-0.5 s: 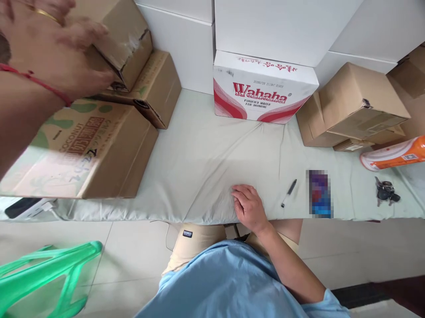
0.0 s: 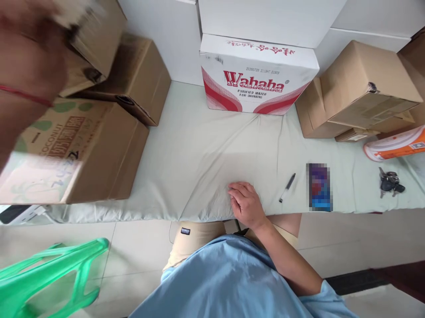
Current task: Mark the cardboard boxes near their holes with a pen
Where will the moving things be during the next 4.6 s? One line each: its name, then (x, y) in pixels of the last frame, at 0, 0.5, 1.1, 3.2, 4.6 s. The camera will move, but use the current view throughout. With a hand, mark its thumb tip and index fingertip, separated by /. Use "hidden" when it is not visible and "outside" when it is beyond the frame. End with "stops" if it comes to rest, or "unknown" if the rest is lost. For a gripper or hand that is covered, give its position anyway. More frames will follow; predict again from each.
taped brown cardboard box: hidden (218, 158) (232, 167) (244, 162) (250, 156)
right hand: (233, 196)/(223, 194) (244, 191)/(239, 188) (281, 192)/(284, 172) (278, 165)/(271, 163) (277, 174)/(276, 179)

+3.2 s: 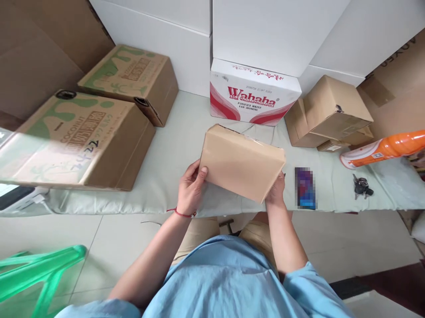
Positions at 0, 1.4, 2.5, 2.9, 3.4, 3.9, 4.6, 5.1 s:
taped brown cardboard box: (242, 163) (249, 155) (218, 156) (237, 157) (243, 160) (243, 164) (242, 205) (242, 195)
left hand: (207, 167)/(207, 160) (217, 196)/(211, 171) (196, 174)/(192, 164) (205, 185)/(199, 167) (217, 194)/(219, 174) (205, 188)/(204, 171) (209, 194)/(211, 182) (216, 206)/(199, 161)
right hand: (272, 166)/(266, 165) (271, 173)/(270, 178) (247, 197)/(245, 180) (257, 191)/(259, 178) (267, 189)/(267, 180) (272, 190)/(274, 179) (291, 186)/(280, 182) (273, 192)/(273, 173)

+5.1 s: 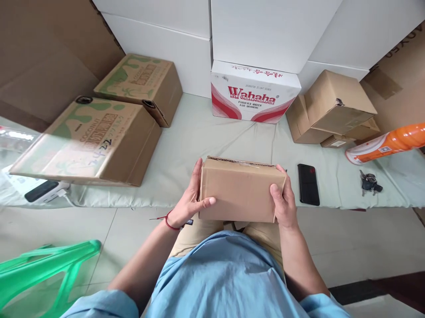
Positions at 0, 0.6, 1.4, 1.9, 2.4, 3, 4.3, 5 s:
taped brown cardboard box: (242, 189) (249, 197) (245, 165) (223, 165) (225, 172) stops
black and clear pen: hidden hidden hidden hidden (275, 180) (294, 184) (283, 183) (285, 189)
left hand: (216, 198)/(201, 158) (230, 231)/(220, 174) (217, 153)/(212, 147) (229, 149)/(211, 131) (227, 159)/(212, 140) (229, 162)/(214, 145) (227, 168)/(214, 150) (227, 168)/(214, 149)
right hand: (272, 185)/(273, 168) (286, 178)/(278, 180) (241, 209)/(258, 171) (276, 188)/(267, 179) (284, 181)/(281, 181) (275, 174)/(275, 169) (259, 164)/(257, 165) (261, 168)/(260, 171)

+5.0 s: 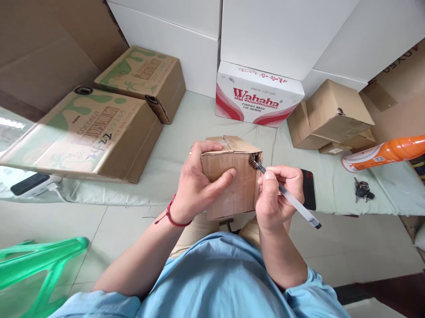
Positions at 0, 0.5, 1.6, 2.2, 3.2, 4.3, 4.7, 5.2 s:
taped brown cardboard box: (230, 177) (230, 177) (231, 174) (254, 143) hidden (257, 126) (257, 126) (259, 131)
black and clear pen: (287, 193) (287, 196) (280, 182) hidden (271, 160) stops
black smartphone: (308, 188) (308, 188) (308, 188) (308, 188) (304, 186) (286, 139) (286, 140) (290, 154)
left hand: (232, 170)/(221, 151) (233, 170)/(221, 151) (233, 163)/(218, 143) (259, 136)/(246, 117) unknown
right hand: (268, 173)/(266, 175) (269, 177)/(264, 182) (281, 182)/(280, 172) (255, 166)/(265, 145) (294, 190)/(310, 191) (261, 157)/(294, 148) (260, 159)/(295, 149) (269, 164)/(301, 158)

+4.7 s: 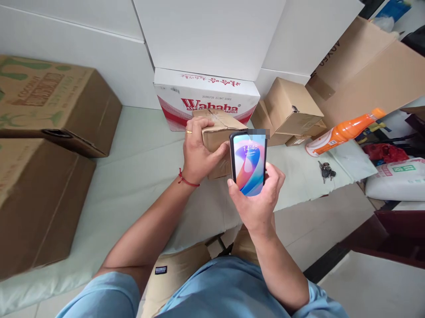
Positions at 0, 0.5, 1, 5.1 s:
taped brown cardboard box: (219, 141) (224, 147) (215, 148) (330, 116)
green-printed coconut carton marked 2422: (37, 203) (37, 203) (37, 203) (92, 205)
black smartphone: (249, 163) (260, 173) (277, 188) (274, 200)
left hand: (231, 144)/(214, 127) (226, 142)/(213, 127) (211, 164)/(203, 155) outside/(0, 247)
right hand: (230, 180)/(263, 163) (241, 183)/(271, 168) (268, 196)/(285, 188) (193, 207)/(191, 200)

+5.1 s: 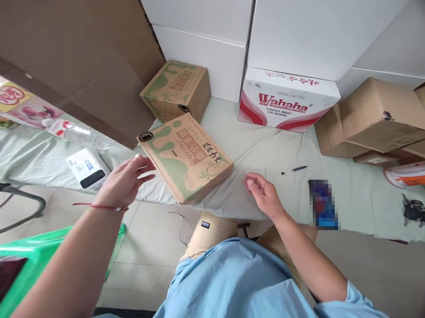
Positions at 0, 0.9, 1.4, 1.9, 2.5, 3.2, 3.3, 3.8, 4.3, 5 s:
green-printed coconut carton marked 2422: (186, 156) (266, 173) (266, 171) (274, 173) (274, 170) (258, 168) (257, 167) (246, 165) (236, 158) (250, 162)
left hand: (143, 151)/(149, 162) (211, 197)/(215, 174) (218, 202)/(218, 180) (230, 208)/(228, 183) (233, 217)/(228, 186) (226, 203)/(219, 175) (226, 203)/(218, 173) (209, 191)/(202, 170) (209, 189)/(196, 167) (214, 197)/(211, 177)
right hand: (248, 181)/(244, 177) (336, 184)/(307, 187) (307, 202)/(298, 186) (293, 200)/(291, 192) (294, 199)/(293, 185) (293, 207)/(294, 187) (293, 206)/(295, 186) (284, 213)/(284, 191) (270, 215)/(276, 185) (281, 206)/(286, 185)

